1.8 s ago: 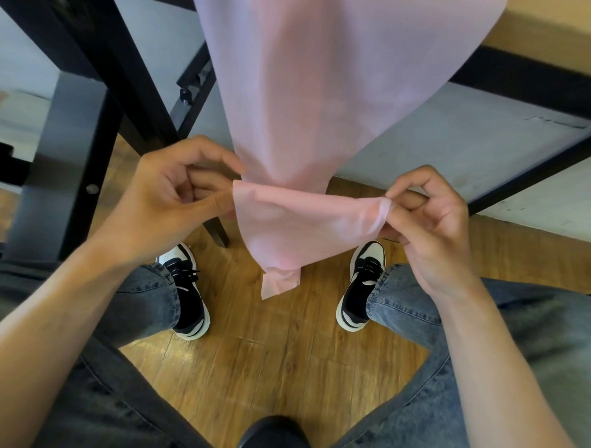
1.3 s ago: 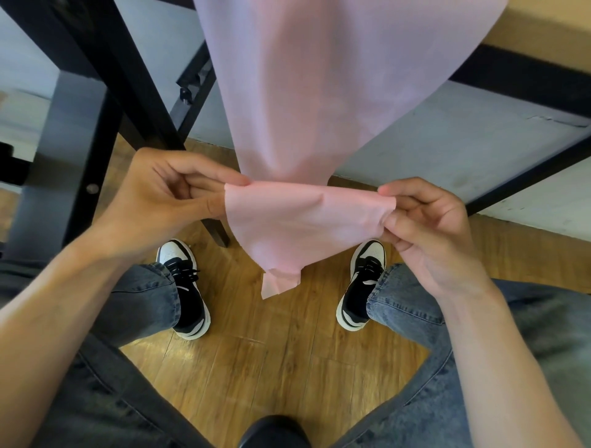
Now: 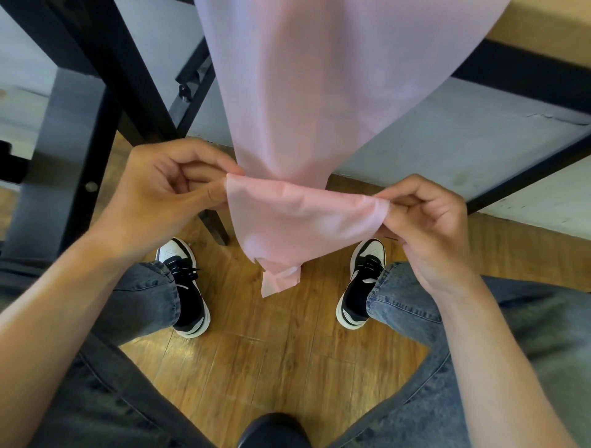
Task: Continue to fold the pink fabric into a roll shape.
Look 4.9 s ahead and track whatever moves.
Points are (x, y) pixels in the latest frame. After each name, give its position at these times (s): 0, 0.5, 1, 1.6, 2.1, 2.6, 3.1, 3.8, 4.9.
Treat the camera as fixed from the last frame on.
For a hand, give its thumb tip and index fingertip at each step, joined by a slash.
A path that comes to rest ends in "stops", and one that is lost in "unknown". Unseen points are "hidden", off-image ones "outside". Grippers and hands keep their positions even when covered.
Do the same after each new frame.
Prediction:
left hand: (233, 185)/(240, 167) (231, 209)/(245, 173) (237, 190)/(245, 159) (233, 189)/(243, 173) (241, 200)/(254, 177) (236, 184)/(238, 176) (239, 186)/(246, 164) (238, 185)/(241, 167) (248, 193)/(254, 181)
right hand: (374, 203)/(378, 195) (381, 214)/(379, 184) (372, 205)/(377, 197) (376, 202)/(375, 190) (379, 199)/(387, 188) (377, 199)/(378, 190) (384, 201)/(378, 196) (377, 206)/(380, 181) (382, 199)/(382, 187)

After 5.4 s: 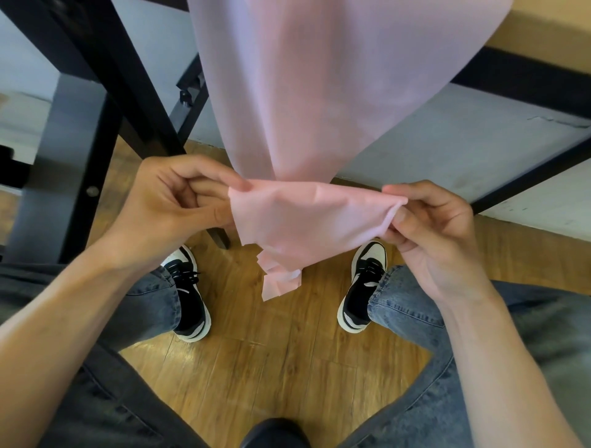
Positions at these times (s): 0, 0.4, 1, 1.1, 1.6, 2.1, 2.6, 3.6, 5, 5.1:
left hand: (240, 204)/(248, 181) (248, 199)/(254, 182) (254, 196)/(252, 179) (255, 191)/(252, 170) (248, 193)/(257, 166) (247, 184)/(258, 165) (247, 200)/(250, 172) (267, 203)/(266, 190) (255, 184)/(259, 175) (256, 186)/(259, 176)
right hand: (398, 211)/(391, 189) (384, 191)/(397, 196) (386, 203)/(382, 198) (386, 214)/(378, 191) (373, 216)/(377, 196) (386, 201)/(385, 180) (379, 211)/(379, 191) (376, 200)/(383, 213) (371, 219)/(371, 193) (381, 211)/(376, 191)

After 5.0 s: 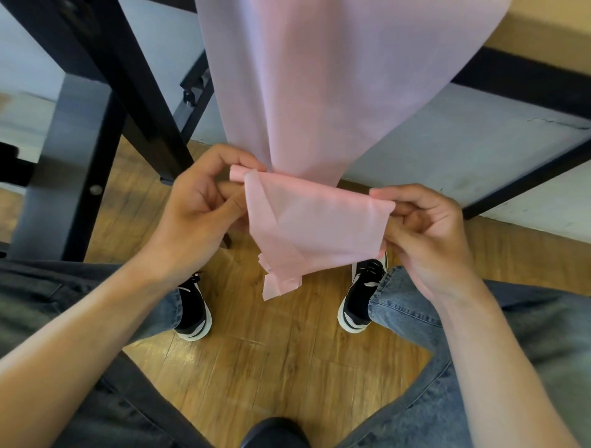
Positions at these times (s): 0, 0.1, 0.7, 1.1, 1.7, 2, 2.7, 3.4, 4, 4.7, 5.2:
left hand: (257, 181)/(261, 173) (258, 183)/(261, 174) (250, 194)/(277, 182) (271, 212)/(281, 182) (280, 207)/(281, 165) (281, 216)/(287, 208) (274, 213)/(280, 187) (280, 226)/(275, 207) (256, 183)/(256, 151) (266, 196)/(265, 171) (273, 197)/(280, 197)
right hand: (372, 217)/(371, 191) (381, 208)/(376, 188) (381, 200)/(382, 187) (382, 192)/(386, 184) (386, 197)/(391, 182) (389, 194)/(389, 183) (389, 199)/(385, 198) (396, 189)/(404, 197) (385, 197)/(383, 187) (382, 195)/(394, 213) (375, 196)/(372, 211)

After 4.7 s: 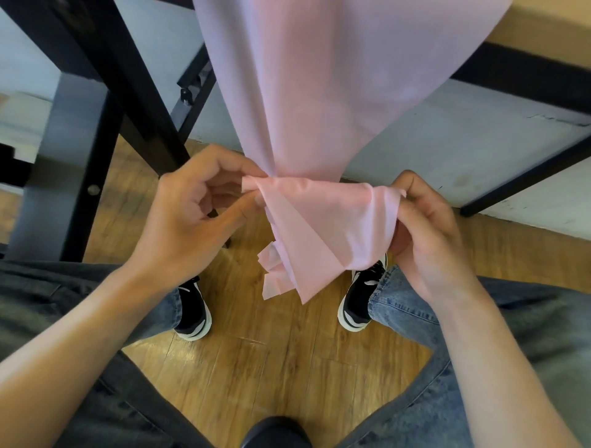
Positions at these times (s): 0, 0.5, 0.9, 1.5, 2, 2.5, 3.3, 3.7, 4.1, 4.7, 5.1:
left hand: (265, 195)/(264, 169) (272, 196)/(279, 196) (284, 205)/(276, 193) (271, 203)/(277, 173) (262, 212)/(261, 202) (264, 207)/(262, 185) (254, 198)/(266, 169) (248, 182)/(262, 166) (251, 203)/(261, 169) (271, 192)/(280, 184) (317, 232)/(272, 189)
right hand: (382, 193)/(394, 211) (375, 194)/(372, 210) (386, 200)/(386, 210) (384, 207)/(379, 182) (375, 194)/(376, 191) (372, 200)/(380, 214) (383, 199)/(373, 186) (386, 212)/(379, 206) (372, 218)/(377, 187) (379, 194)/(381, 187) (369, 199)/(367, 199)

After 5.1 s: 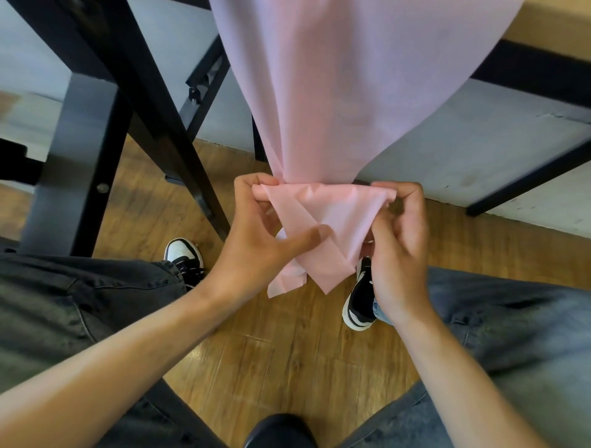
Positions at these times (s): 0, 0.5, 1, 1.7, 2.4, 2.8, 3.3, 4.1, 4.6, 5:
left hand: (325, 229)/(280, 187) (300, 262)/(304, 201) (284, 225)/(297, 200) (288, 237)/(298, 192) (273, 215)/(284, 205) (281, 238)/(293, 233) (302, 277)/(311, 273) (290, 299)/(314, 281) (234, 322)/(260, 273) (292, 416)/(312, 325)
right hand: (377, 197)/(374, 197) (367, 210)/(360, 211) (370, 205)/(366, 201) (395, 201)/(395, 203) (376, 193)/(369, 205) (368, 216)/(350, 211) (350, 258)/(338, 265) (436, 289)/(437, 314) (557, 346)/(566, 365) outside

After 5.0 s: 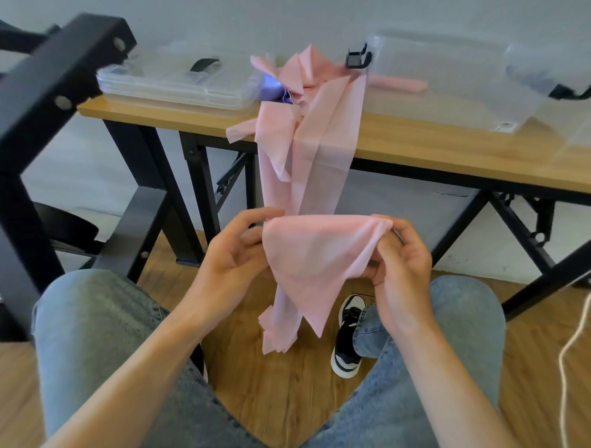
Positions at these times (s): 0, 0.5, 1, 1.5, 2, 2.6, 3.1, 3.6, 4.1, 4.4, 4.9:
left hand: (277, 244)/(280, 215) (271, 223)/(271, 198) (262, 219)/(256, 200) (275, 224)/(266, 195) (273, 225)/(267, 210) (269, 228)/(271, 227) (269, 229)/(272, 211) (260, 220)/(263, 202) (268, 223)/(269, 205) (265, 218)/(262, 206) (267, 219)/(279, 220)
right hand: (373, 228)/(369, 225) (359, 240)/(355, 231) (363, 231)/(358, 205) (365, 209)/(361, 202) (361, 215)/(355, 206) (353, 203)/(347, 195) (352, 207)/(340, 214) (346, 218)/(338, 206) (347, 215)/(347, 221) (345, 223)/(332, 211) (340, 222)/(336, 214)

